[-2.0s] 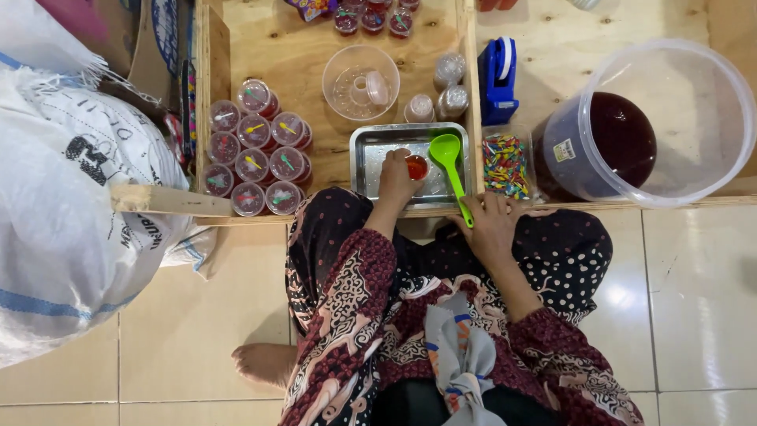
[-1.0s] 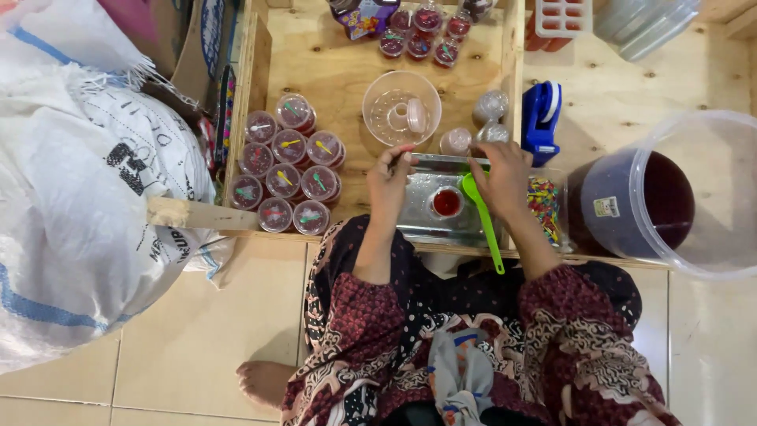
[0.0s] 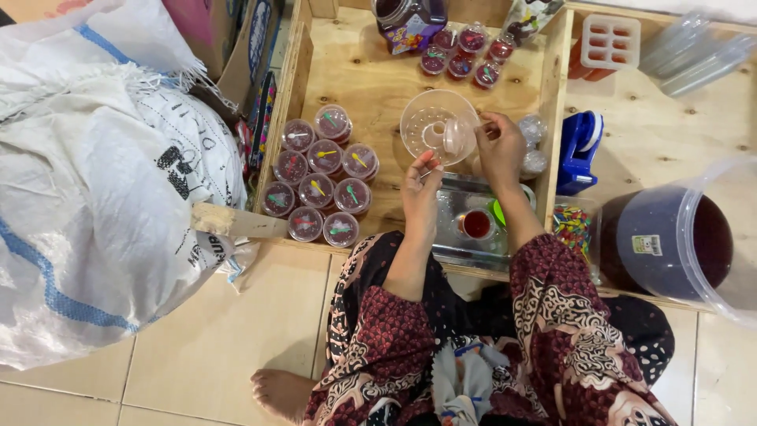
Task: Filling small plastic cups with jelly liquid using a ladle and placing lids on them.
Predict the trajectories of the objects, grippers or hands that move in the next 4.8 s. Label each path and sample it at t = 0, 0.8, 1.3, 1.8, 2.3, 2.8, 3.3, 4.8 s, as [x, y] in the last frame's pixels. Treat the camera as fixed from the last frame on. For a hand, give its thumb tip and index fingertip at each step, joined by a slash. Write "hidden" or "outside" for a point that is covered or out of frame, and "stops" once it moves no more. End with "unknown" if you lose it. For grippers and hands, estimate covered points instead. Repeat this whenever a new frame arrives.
clear round plastic lid: [464, 135] [490, 205] [486, 225] [472, 224] stops
left hand: [443, 166]/[432, 152] [468, 195]/[464, 186] [463, 206]/[461, 198] [459, 217]/[456, 212] [460, 221]/[456, 216] [455, 224]/[455, 216] [461, 220]/[466, 213] [469, 231]/[466, 210]
right hand: [475, 132]/[479, 117] [480, 223]/[504, 182] [481, 240]/[488, 201] [475, 242]/[472, 210] [474, 243]/[469, 210] [471, 247]/[470, 212] [466, 244]/[476, 210] [472, 246]/[483, 207]

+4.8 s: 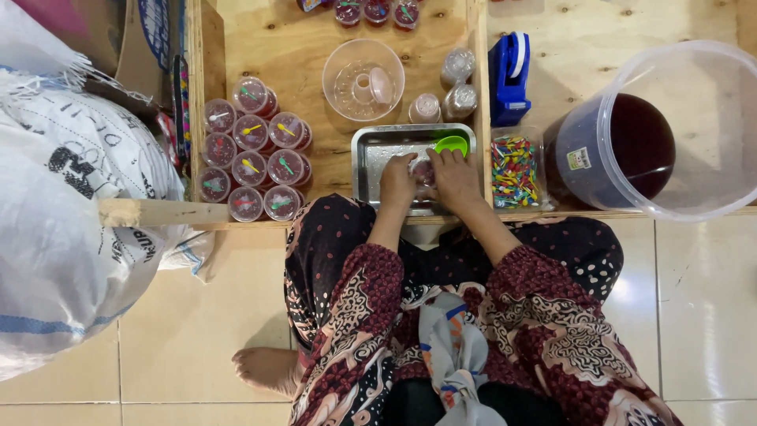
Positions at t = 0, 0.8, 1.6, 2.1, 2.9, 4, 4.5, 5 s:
right hand: [428, 192]/[431, 151] [435, 191]/[423, 159] [428, 191]/[435, 159] [435, 185]/[428, 157] [434, 185]/[439, 159] [433, 187]/[433, 157] [434, 177]/[434, 160] [432, 169]/[434, 160]

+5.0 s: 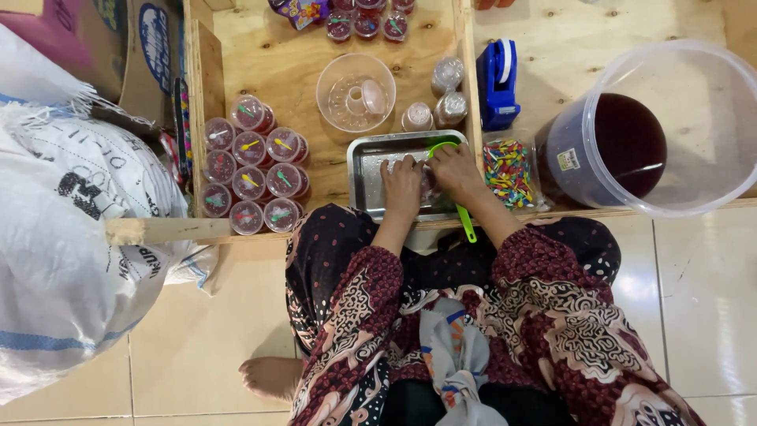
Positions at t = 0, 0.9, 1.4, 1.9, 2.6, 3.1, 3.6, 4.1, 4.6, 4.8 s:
small clear plastic cup: [427, 179] [423, 181] [423, 181] [423, 180] [423, 179] [421, 178] [421, 177] [419, 172] [391, 156] [371, 150]
clear round plastic lid: [427, 176] [423, 179] [423, 179] [423, 178] [423, 176] [421, 176] [420, 174] [418, 170] [390, 153] [369, 147]
tiny yellow plastic spoon: hidden hidden hidden hidden [423, 176] [422, 174] [422, 172] [418, 166] [392, 152] [371, 146]
left hand: [419, 175]/[423, 164] [484, 187]/[496, 161] [495, 187]/[507, 163] [473, 177]/[478, 148] [404, 182]/[402, 170] [407, 181]/[406, 171] [408, 182]/[407, 172] [404, 171]/[405, 164] [374, 160]/[375, 149] [352, 157]/[355, 145]
right hand: [428, 173]/[430, 164] [505, 186]/[506, 174] [502, 188]/[505, 181] [509, 173]/[507, 169] [428, 177]/[429, 173] [430, 170]/[430, 166] [431, 166]/[428, 160] [428, 158]/[426, 151] [402, 142]/[403, 135] [385, 134]/[384, 128]

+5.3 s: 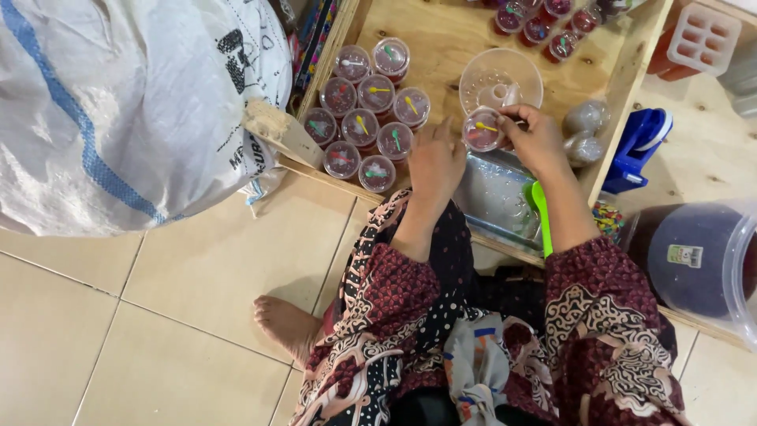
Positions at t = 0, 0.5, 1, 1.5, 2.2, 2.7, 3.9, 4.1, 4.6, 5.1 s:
small clear plastic cup: [483, 130] [450, 74] [433, 80] [429, 85] stops
clear round plastic lid: [481, 128] [449, 71] [433, 77] stops
tiny yellow plastic spoon: [484, 127] [450, 71] [432, 76] stops
green plastic ladle: [542, 211] [542, 211] [542, 211] [542, 211] [542, 211] [542, 211] [542, 211] [542, 211] [555, 227] [617, 256]
small clear plastic cup: hidden hidden hidden hidden hidden [546, 139] [544, 174] [534, 195] [520, 206] [524, 210]
left hand: [458, 145]/[451, 119] [416, 107]/[413, 75] [411, 106]/[406, 74] [414, 105]/[410, 71] [438, 93]/[430, 53] [543, 150]/[552, 110] [551, 198]/[558, 148] [543, 216]/[540, 163] [529, 232]/[520, 181] [540, 232]/[530, 182]
right hand: [500, 119]/[499, 113] [462, 62]/[460, 59] [441, 62]/[436, 63] [440, 68]/[435, 69] [489, 72]/[488, 52] [543, 149]/[558, 126] [566, 227]/[575, 212] [575, 277]/[569, 255] [563, 268]/[568, 253] [681, 316]/[666, 306]

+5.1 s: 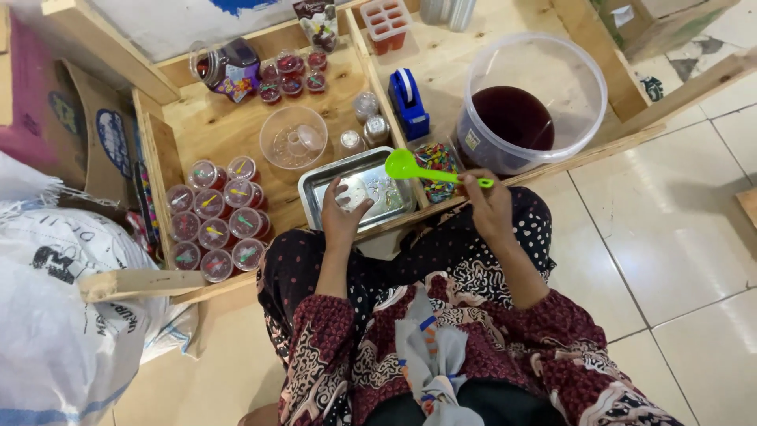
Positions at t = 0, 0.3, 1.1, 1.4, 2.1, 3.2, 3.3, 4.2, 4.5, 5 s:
green plastic ladle: [428, 173] [559, 84] [502, 103] [505, 99] [514, 90] [538, 110] [537, 110] [563, 107] [539, 119] [550, 112]
small clear plastic cup: [350, 198] [361, 195] [362, 196] [365, 196] [365, 195] [386, 173] [406, 154] [506, 112] stops
left hand: [372, 202]/[337, 178] [380, 204]/[345, 175] [383, 208]/[353, 179] [384, 208]/[354, 179] [383, 205]/[354, 180] [403, 181]/[375, 152] [426, 162]/[396, 130] [517, 128]/[496, 92] stops
right hand: [466, 177]/[457, 179] [612, 118]/[594, 115] [504, 103]/[505, 100] [522, 122]/[531, 125] [522, 94]/[528, 92] [552, 101]/[558, 101] [563, 97]/[566, 102] [628, 115]/[607, 118] [569, 163]/[567, 156] [569, 110]/[571, 108]

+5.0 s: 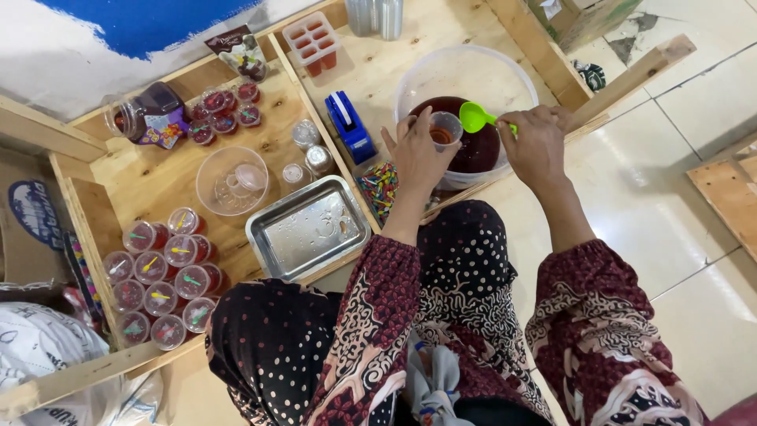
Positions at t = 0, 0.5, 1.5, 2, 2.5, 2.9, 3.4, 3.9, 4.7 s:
green plastic ladle: [487, 120] [503, 112] [487, 118] [495, 122] [504, 114] [482, 125] [485, 122] [497, 121] [482, 123]
right hand: [500, 121]/[503, 118] [553, 103]/[537, 112] [507, 123]/[507, 122] [529, 108]/[523, 115] [564, 125]/[553, 129] [518, 177]/[514, 171] [501, 125]/[505, 125] [542, 107]/[530, 116] [518, 171]/[513, 169]

